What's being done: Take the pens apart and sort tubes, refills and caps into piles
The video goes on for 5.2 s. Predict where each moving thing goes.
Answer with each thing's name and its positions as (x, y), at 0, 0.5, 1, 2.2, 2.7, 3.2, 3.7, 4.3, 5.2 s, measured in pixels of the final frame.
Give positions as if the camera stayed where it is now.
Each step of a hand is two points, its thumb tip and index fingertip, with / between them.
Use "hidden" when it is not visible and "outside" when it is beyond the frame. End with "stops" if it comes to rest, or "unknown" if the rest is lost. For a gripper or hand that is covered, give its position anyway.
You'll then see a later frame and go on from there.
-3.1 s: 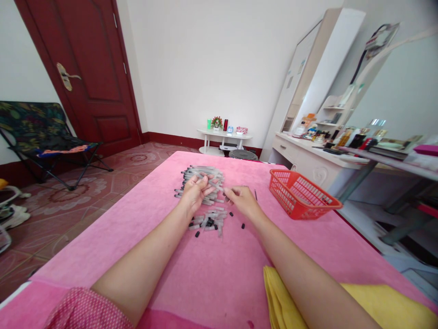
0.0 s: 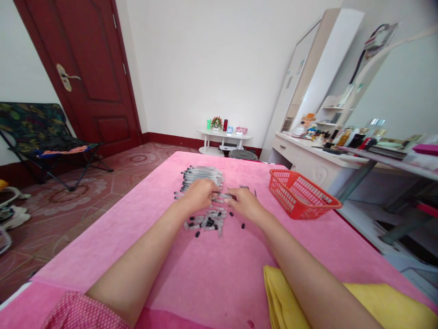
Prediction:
clear pen barrel: (216, 195) (216, 193) (194, 180) (209, 184) (208, 185) (209, 184) (199, 181) (199, 179) (238, 174)
right hand: (225, 200)/(225, 201) (224, 196)/(228, 204) (232, 190)/(233, 192) (224, 189)/(224, 196) (223, 192)/(224, 194) (223, 190)/(223, 196) (227, 201)/(229, 199) (236, 211)/(240, 215) (245, 184)/(244, 180)

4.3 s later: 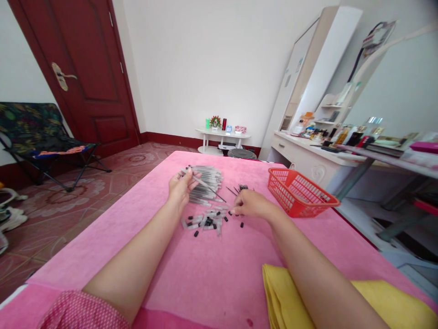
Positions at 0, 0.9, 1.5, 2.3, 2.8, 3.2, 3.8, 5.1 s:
clear pen barrel: (197, 178) (236, 173) hidden hidden hidden hidden hidden hidden
clear pen barrel: hidden hidden (202, 201) (214, 191) (202, 166) (224, 176) (222, 179) (221, 180)
left hand: (193, 169)/(192, 171) (218, 178)/(216, 177) (198, 203)/(203, 201) unknown
right hand: (235, 210)/(239, 214) (244, 183)/(243, 179) (259, 177)/(257, 175) (227, 193)/(229, 199) (216, 201)/(214, 198) (234, 180)/(232, 190) (233, 186)/(234, 190) (232, 187)/(232, 193)

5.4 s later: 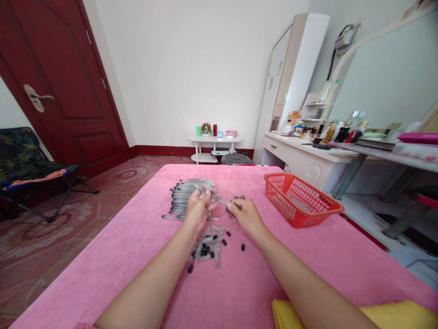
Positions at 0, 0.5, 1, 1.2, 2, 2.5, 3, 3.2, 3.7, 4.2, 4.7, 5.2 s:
clear pen barrel: (214, 197) (213, 197) (207, 196) (209, 195) (201, 178) (204, 184) (215, 191) (230, 183) (297, 177) hidden hidden hidden
clear pen barrel: hidden hidden hidden hidden hidden hidden hidden hidden (188, 221) (197, 219) (199, 223) (188, 217)
left hand: (213, 190)/(208, 190) (215, 191)/(212, 192) (208, 188)/(203, 192) (212, 189)/(207, 191) (209, 176)/(201, 174) (209, 178)/(206, 181) (219, 186)/(218, 187) (221, 189)/(221, 188) (190, 220)/(192, 217) (197, 220)/(200, 219) (203, 225)/(208, 218) (191, 216)/(193, 223)
right hand: (227, 204)/(227, 212) (231, 211)/(231, 211) (218, 233)/(222, 229) (221, 217)/(225, 221) (227, 217)/(224, 217) (241, 208)/(247, 207) (227, 205)/(226, 200) (242, 196)/(242, 195) (287, 179)/(289, 175) (217, 218)/(214, 209) (212, 224)/(220, 234) (222, 216)/(222, 217)

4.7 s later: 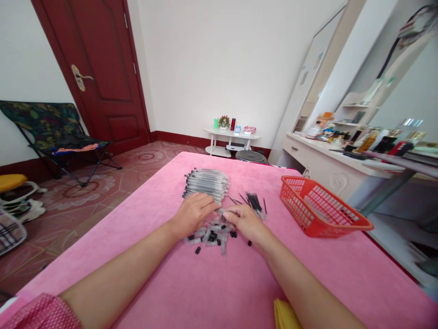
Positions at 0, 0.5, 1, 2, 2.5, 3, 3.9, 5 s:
clear pen barrel: (211, 210) (201, 203) (211, 208) (210, 203) (211, 204) (210, 204) (193, 195) (213, 199)
left hand: (214, 213)/(220, 208) (204, 203)/(204, 210) (208, 208)/(220, 204) (207, 195)/(204, 193) (207, 195)/(204, 193) (206, 196)/(204, 194) (197, 188)/(195, 190) (212, 199)/(211, 196)
right hand: (223, 214)/(231, 225) (234, 209)/(233, 209) (225, 208)/(227, 218) (224, 210)/(226, 213) (226, 209)/(228, 214) (225, 209)/(226, 213) (221, 223)/(224, 221) (226, 213)/(226, 205)

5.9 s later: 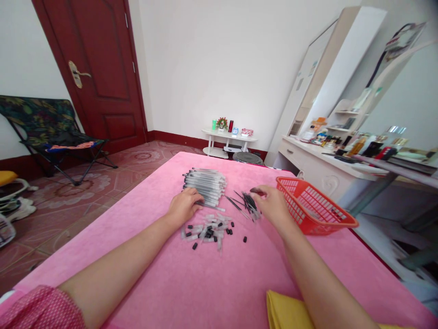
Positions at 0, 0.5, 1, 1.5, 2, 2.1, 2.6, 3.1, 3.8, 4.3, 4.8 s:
clear pen barrel: (204, 205) (204, 205) (214, 205) (212, 207) (190, 193) (189, 192) (200, 196) (212, 200) stops
left hand: (202, 206)/(204, 203) (200, 204)/(203, 204) (210, 206)/(216, 201) (210, 206)/(213, 209) (196, 187)/(198, 195) (194, 184)/(196, 187) (200, 188)/(197, 186) (210, 193)/(206, 190) stops
right hand: (254, 194)/(251, 191) (233, 208)/(229, 207) (226, 209)/(225, 218) (229, 210)/(230, 216) (248, 196)/(245, 195) (244, 200)/(242, 200) (219, 210)/(216, 213) (222, 207)/(222, 211) stops

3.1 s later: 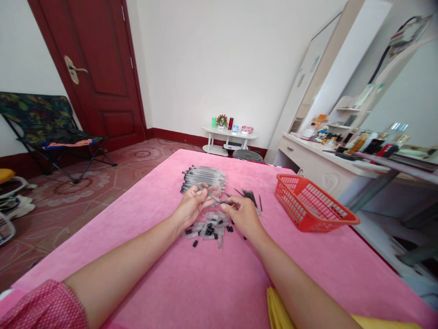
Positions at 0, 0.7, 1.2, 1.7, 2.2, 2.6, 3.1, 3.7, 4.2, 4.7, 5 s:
clear pen barrel: (212, 197) (213, 197) (213, 199) (212, 199) (212, 199) (202, 194) (203, 194) (217, 191) (286, 164) hidden hidden
black pen refill: hidden hidden hidden hidden hidden hidden (219, 203) (226, 201) (233, 200) (233, 200) hidden
small pen tip: (223, 205) (224, 202) (223, 205) (223, 204) (222, 207) (221, 214) hidden hidden hidden hidden hidden
left hand: (210, 191)/(206, 187) (211, 192)/(206, 189) (211, 193)/(207, 190) (211, 193)/(207, 190) (212, 193)/(209, 192) (206, 188)/(204, 190) (205, 187)/(202, 189) (210, 192)/(208, 191) (208, 192)/(209, 189) (205, 201)/(208, 200) (206, 205)/(209, 201)
right hand: (223, 205)/(222, 209) (224, 203)/(224, 206) (223, 205)/(224, 207) (223, 204)/(223, 208) (223, 208)/(225, 209) (221, 214)/(224, 213) (228, 209)/(230, 214) (229, 204)/(230, 199) (289, 179)/(292, 176) (255, 189)/(252, 188) (232, 204)/(229, 204)

